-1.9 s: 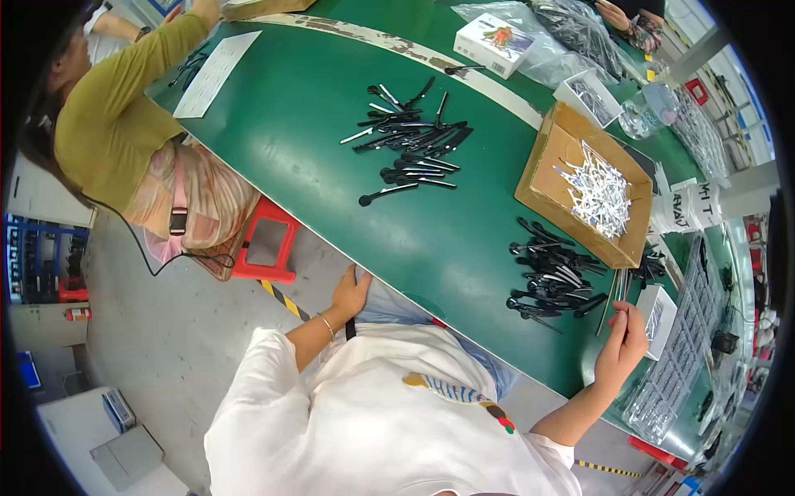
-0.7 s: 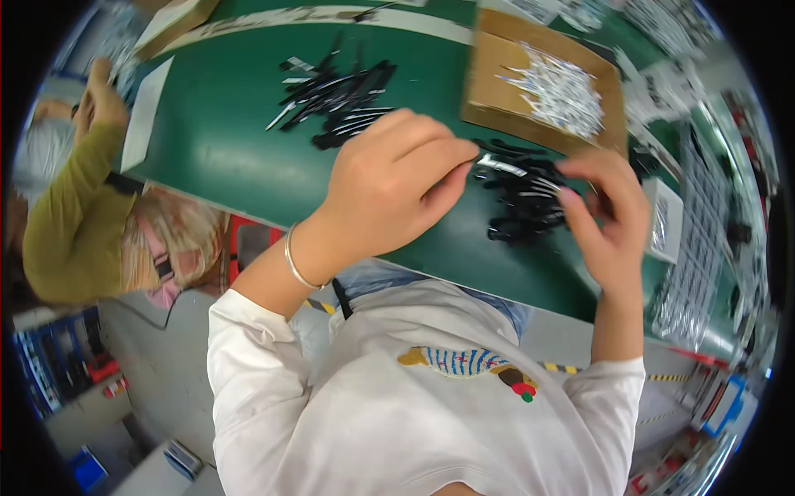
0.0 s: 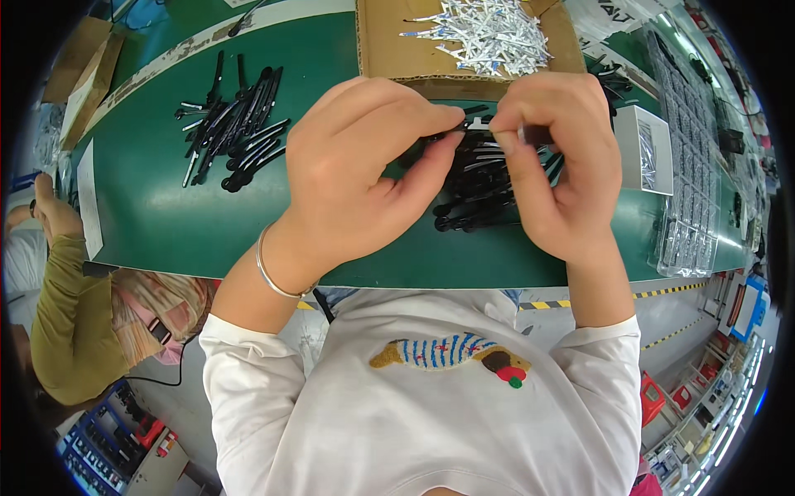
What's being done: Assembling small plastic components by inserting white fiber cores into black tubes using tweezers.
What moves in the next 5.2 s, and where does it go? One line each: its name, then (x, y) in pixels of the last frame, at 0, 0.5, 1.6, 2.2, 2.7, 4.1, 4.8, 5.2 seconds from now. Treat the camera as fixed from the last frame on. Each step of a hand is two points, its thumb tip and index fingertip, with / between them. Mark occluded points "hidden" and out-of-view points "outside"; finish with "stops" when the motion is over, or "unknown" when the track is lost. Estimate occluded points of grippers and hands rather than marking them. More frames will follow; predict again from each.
metal tweezers: (534, 134) (525, 161) (661, 122) (520, 213) (517, 200) (567, 129) (571, 126) (579, 130)
black plastic arm with round end: (472, 129) (462, 137) (393, 125) (437, 82) (449, 93) (444, 124) (446, 113) (459, 129)
thin silver insert strip: hidden hidden hidden (469, 117) (452, 120) (469, 122) (477, 109) (488, 122)
left hand: (431, 134)/(444, 117) (424, 144)/(437, 130) (414, 132)/(417, 114) (425, 103)/(436, 87) (422, 113)/(420, 86) (436, 141)/(437, 114) (430, 121)/(425, 107) (444, 142)/(435, 136)
right hand: (513, 135)/(506, 121) (511, 161)/(503, 134) (647, 137)/(651, 136) (518, 145)/(526, 145) (485, 134)/(492, 128) (504, 131)/(517, 114) (528, 123)/(505, 95) (538, 120)/(516, 97)

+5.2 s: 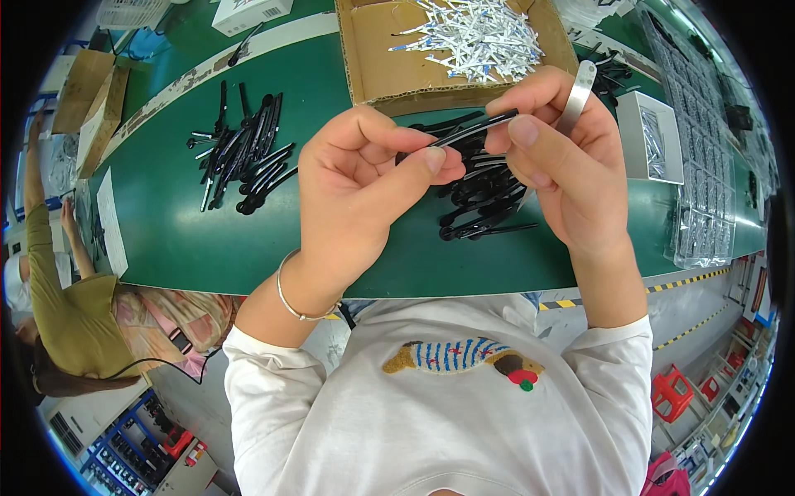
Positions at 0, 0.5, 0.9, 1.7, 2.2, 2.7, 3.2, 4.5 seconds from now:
metal tweezers: (563, 126) (572, 130) (580, 138) (594, 148) (542, 123) (565, 147) (560, 155) (558, 173)
black plastic arm with round end: (457, 135) (469, 149) (500, 161) (519, 169) (455, 139) (458, 144) (454, 149) (453, 154)
thin silver insert strip: (470, 130) (479, 144) hidden hidden (461, 133) (464, 139) hidden hidden
left hand: (430, 154)/(419, 149) (446, 169)/(454, 143) (483, 181)/(482, 164) (495, 195)/(491, 187) (442, 153)/(453, 141) (447, 168)/(451, 143) (448, 171)/(442, 150) (447, 174)/(442, 162)
right hand: (519, 122)/(496, 101) (503, 145)/(505, 119) (529, 150)/(533, 132) (535, 151)/(545, 138) (475, 137)/(468, 115) (486, 146)/(490, 128) (482, 151)/(485, 138) (479, 150)/(487, 136)

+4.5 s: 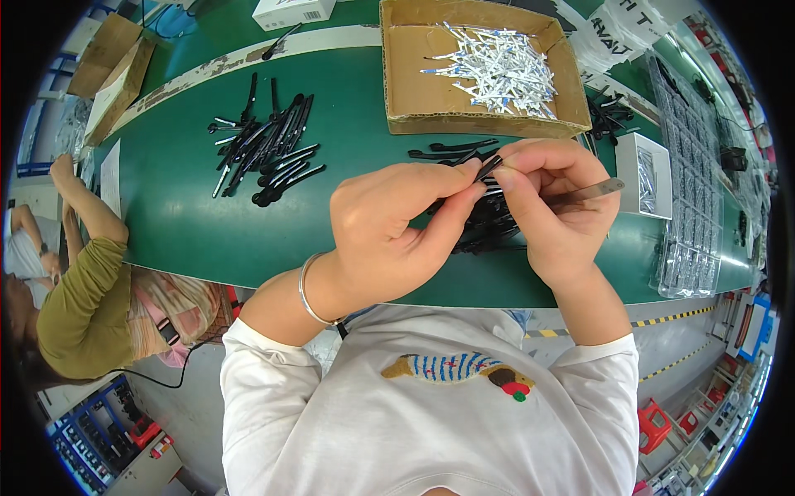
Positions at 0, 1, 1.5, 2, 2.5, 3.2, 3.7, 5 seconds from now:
metal tweezers: (565, 198) (561, 174) (549, 176) (552, 176) (553, 178) (557, 168) (568, 168) (533, 250)
black plastic arm with round end: (478, 174) (480, 180) (478, 175) (480, 179) (480, 180) (453, 150) (454, 169) (469, 198)
left hand: (470, 191)/(468, 179) (471, 193)/(471, 179) (469, 189)/(466, 176) (470, 194)/(467, 183) (471, 195)/(469, 182) (448, 169)/(450, 139) (442, 168)/(454, 151) (443, 201)/(459, 181)
right hand: (500, 173)/(510, 162) (501, 177)/(494, 158) (500, 172)/(495, 165) (504, 170)/(499, 165) (503, 167)/(498, 168) (590, 120)/(518, 120) (567, 174)/(580, 163) (525, 252)/(530, 252)

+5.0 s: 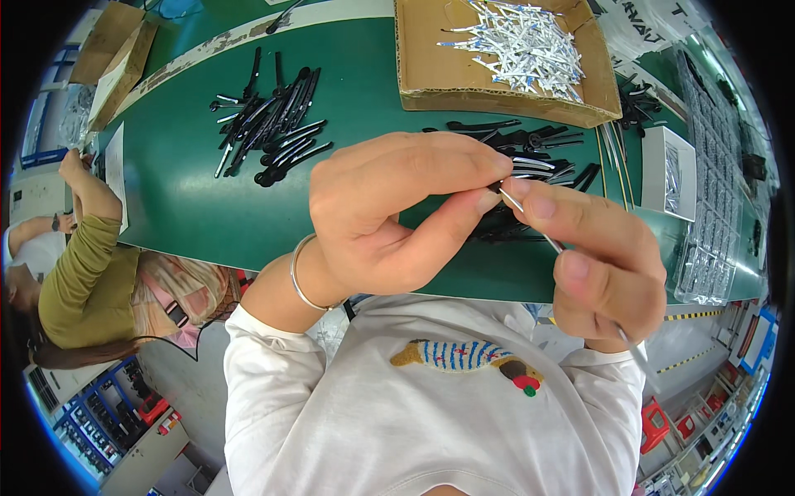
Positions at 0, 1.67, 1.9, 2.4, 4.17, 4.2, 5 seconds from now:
metal tweezers: (565, 254) (608, 244) (607, 256) (536, 185) (556, 197) (547, 203) (574, 168)
black plastic arm with round end: (494, 186) (479, 161) (476, 168) (447, 176) (503, 197) (506, 193) (308, 162)
black plastic arm with round end: (294, 161) (294, 161) (294, 161) (294, 161) (294, 161) (294, 161) (300, 185)
left hand: (464, 188)/(483, 166) (483, 183)/(498, 151) (481, 186)/(494, 165) (460, 181)/(464, 164) (480, 191)/(509, 181) (479, 194)/(506, 182) (308, 171)/(316, 149)
right hand: (555, 254)/(563, 258) (512, 208)/(527, 179) (503, 233)/(534, 154) (548, 199)/(551, 175) (562, 189)/(541, 142) (555, 196)/(528, 145) (550, 171)/(557, 143)

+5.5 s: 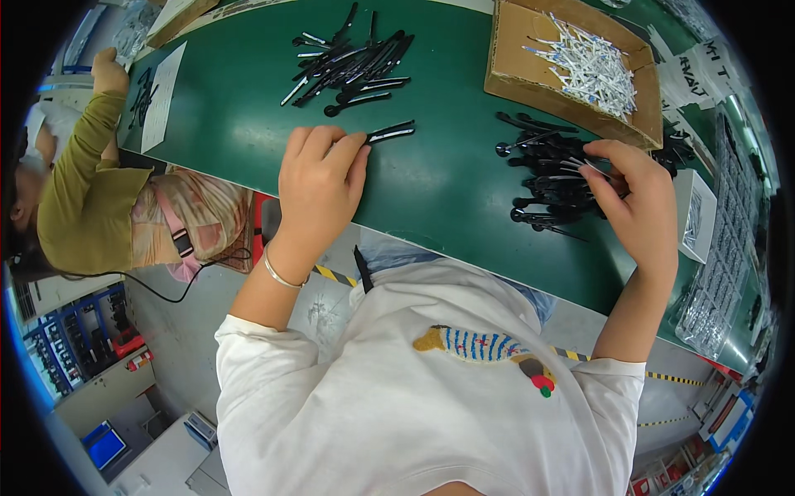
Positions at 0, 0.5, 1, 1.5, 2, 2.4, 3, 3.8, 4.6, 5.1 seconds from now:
metal tweezers: (609, 179) (606, 196) (624, 182) (623, 153) (586, 190) (672, 188) (702, 198) (719, 204) (723, 213) hidden
black plastic arm with round end: (379, 138) (524, 158) (597, 155) (592, 137) (598, 142) (596, 131) (604, 139) (591, 135) (585, 124) (584, 104)
white adhesive backing strip: (391, 134) (540, 160) (560, 155) (581, 151) (581, 153) (638, 170) hidden hidden hidden hidden
left hand: (359, 151)/(360, 138) (492, 158)/(506, 146) (565, 166)/(575, 155) (557, 145)/(573, 137) (551, 150)/(571, 141) (555, 140)/(567, 130) (551, 137)/(560, 125) (543, 132)/(548, 118) (542, 122)/(542, 107) (575, 118)/(570, 111)
right hand: (589, 171)/(596, 152) (570, 177)/(578, 142) (611, 171)/(611, 161) (588, 159)/(591, 143) (588, 172)/(599, 150) (652, 166)/(659, 162) (698, 214)/(703, 217) (706, 209)/(709, 211) (710, 210)/(713, 214) (703, 198)/(704, 198)

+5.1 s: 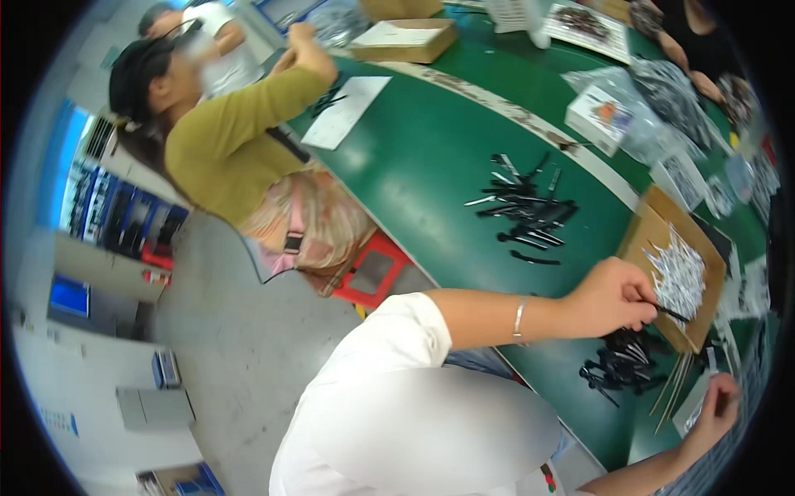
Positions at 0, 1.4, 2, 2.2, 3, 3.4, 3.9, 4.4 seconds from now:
black plastic arm with round end: (660, 309) (643, 309) (646, 325) (644, 321) (639, 320) (650, 313) stops
thin silver insert strip: hidden hidden (638, 348) (636, 350) (644, 336) (653, 320) stops
left hand: (651, 312)/(650, 306) (638, 316)/(636, 309) (627, 336)/(625, 328) (625, 337)/(621, 330) (624, 321)/(628, 313) (641, 311)/(648, 301) (638, 308)/(644, 297) (638, 315)/(645, 305)
right hand: (715, 385)/(716, 386) (650, 363)/(661, 375) (646, 355)/(650, 342) (643, 358)/(648, 344) (655, 344)/(660, 340) (660, 343)/(668, 336) (661, 333)/(667, 330) (659, 335)/(668, 330)

